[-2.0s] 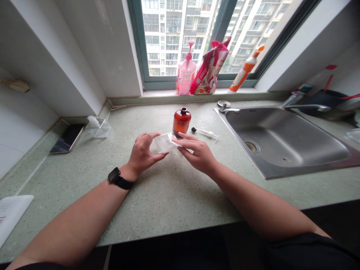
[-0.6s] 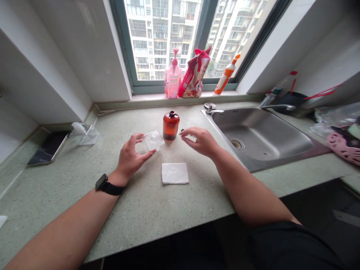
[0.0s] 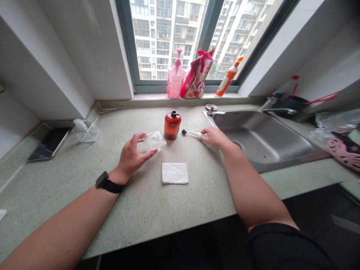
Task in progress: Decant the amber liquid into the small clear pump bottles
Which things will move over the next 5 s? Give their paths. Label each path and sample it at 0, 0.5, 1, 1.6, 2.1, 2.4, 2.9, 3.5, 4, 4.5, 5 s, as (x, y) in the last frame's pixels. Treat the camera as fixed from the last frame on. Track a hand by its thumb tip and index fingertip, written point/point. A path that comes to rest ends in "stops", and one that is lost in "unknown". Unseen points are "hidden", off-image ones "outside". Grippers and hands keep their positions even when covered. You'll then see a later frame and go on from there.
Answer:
clear square bottle: (154, 142) (154, 143) (154, 144) (157, 146) (163, 153) (163, 152) (165, 153) (163, 151) (164, 151) (164, 151) (162, 149)
white pump head with tube: (198, 135) (195, 125) (181, 140) (180, 140) (173, 144) (170, 142) (171, 143) (169, 142) (170, 142) (171, 145) (171, 146)
left hand: (156, 151)/(146, 136) (157, 152)/(148, 136) (158, 153)/(151, 137) (161, 156)/(155, 139) (168, 164)/(161, 145) (167, 164)/(159, 146) (166, 165)/(161, 147) (165, 162)/(157, 145) (166, 163)/(158, 144) (165, 162)/(159, 143) (164, 159)/(159, 140)
right hand: (200, 138)/(200, 136) (195, 132)/(194, 128) (185, 144)/(183, 141) (180, 145)/(180, 140) (171, 152)/(168, 145) (170, 150)/(164, 144) (171, 150)/(164, 146) (174, 149)/(169, 145) (174, 149)/(168, 145) (175, 153)/(165, 143) (177, 152)/(165, 142)

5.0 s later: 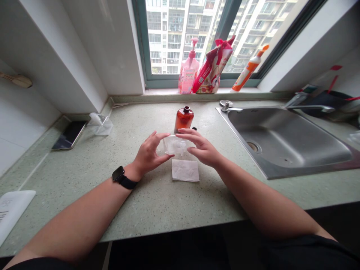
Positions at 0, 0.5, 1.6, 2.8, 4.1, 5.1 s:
clear square bottle: (173, 145) (173, 144) (176, 149) (216, 128) (214, 121) (210, 117)
white pump head with tube: (183, 143) (183, 143) (186, 145) (224, 116) (222, 111) (217, 108)
left hand: (175, 155)/(171, 136) (174, 155)/(170, 136) (180, 162)/(174, 140) (171, 151)/(173, 141) (170, 151)/(173, 141) (165, 146)/(169, 139)
right hand: (188, 149)/(176, 138) (182, 151)/(177, 134) (178, 149)/(181, 145) (217, 117)/(224, 120) (214, 128)/(216, 121) (212, 128)/(214, 114)

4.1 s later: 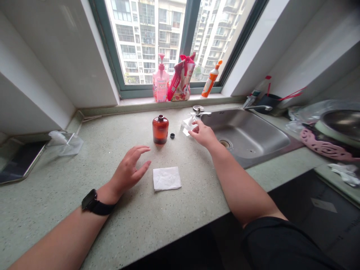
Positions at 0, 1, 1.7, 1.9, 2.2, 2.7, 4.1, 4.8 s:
white pump head with tube: (194, 117) (189, 114) stops
clear square bottle: (71, 145) (71, 145) (66, 146) (67, 146) (72, 137) (144, 160) stops
white pump head with tube: (57, 137) (57, 137) (57, 138) (59, 138) (70, 127) (153, 154) (156, 155) (157, 155)
left hand: (149, 161)/(151, 151) (143, 157)/(145, 150) (72, 139)/(35, 136) (78, 145)/(46, 139) (83, 139)/(54, 127) (146, 166)/(148, 149) (150, 168)/(152, 151) (150, 167)/(151, 150)
right hand: (189, 133)/(191, 126) (188, 132)/(188, 120) (172, 144)/(165, 140) (171, 146)/(164, 144) (169, 147)/(163, 145) (157, 159)/(158, 153) (156, 161)/(157, 152) (158, 160)/(157, 139)

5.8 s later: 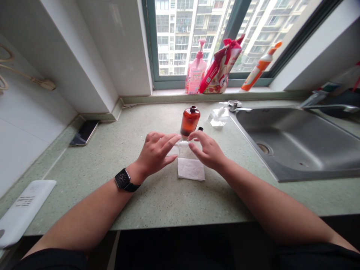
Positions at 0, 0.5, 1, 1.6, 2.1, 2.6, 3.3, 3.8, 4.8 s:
clear square bottle: (173, 150) (174, 146) (174, 146) (174, 146) (173, 145) (174, 144) (174, 144) (175, 149) (166, 142)
white pump head with tube: (184, 144) (186, 146) (187, 147) (187, 146) (187, 144) (187, 143) (188, 145) (188, 146) (192, 141)
left hand: (177, 154)/(180, 137) (177, 156)/(185, 147) (176, 157)/(185, 147) (176, 158)/(185, 148) (176, 156)/(185, 146) (176, 154)/(183, 144) (177, 156)/(183, 144) (177, 156)/(183, 141) (170, 148)/(171, 131)
right hand: (189, 145)/(188, 141) (189, 148)/(190, 148) (190, 150)/(189, 147) (189, 150)/(188, 147) (188, 147)/(190, 142) (187, 147)/(190, 144) (186, 151)/(185, 143) (185, 152)/(184, 142) (192, 144)/(191, 140)

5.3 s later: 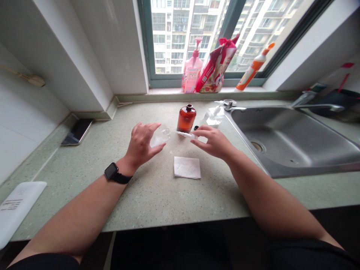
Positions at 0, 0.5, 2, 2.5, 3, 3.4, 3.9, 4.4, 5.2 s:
clear square bottle: (160, 137) (160, 136) (161, 136) (158, 130) (152, 126) (157, 129) (160, 133) stops
white pump head with tube: (191, 137) (217, 125) (212, 131) stops
left hand: (164, 143)/(161, 125) (163, 143)/(161, 124) (164, 143)/(161, 126) (160, 135)/(151, 122) (148, 127)/(144, 118) (155, 133)/(150, 121) (163, 142)/(154, 123) (164, 141)/(156, 126) (162, 142)/(155, 128)
right hand: (192, 140)/(190, 137) (214, 129)/(213, 128) (212, 134)/(210, 131) (201, 129)/(201, 118) (185, 119)/(199, 101) (181, 128)/(192, 113) (181, 130)/(190, 115) (180, 129)/(188, 118) (181, 128)/(188, 115)

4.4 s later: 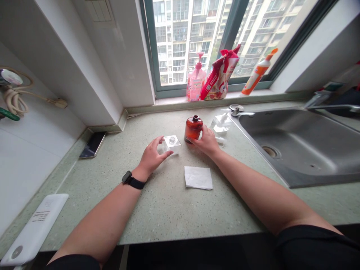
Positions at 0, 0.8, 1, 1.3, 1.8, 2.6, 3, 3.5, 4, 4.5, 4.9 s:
right hand: (188, 138)/(195, 127) (189, 137)/(196, 124) (191, 136)/(197, 121) (192, 136)/(194, 123) (196, 136)/(193, 124) (199, 135)/(193, 124) (200, 135)/(193, 123) stops

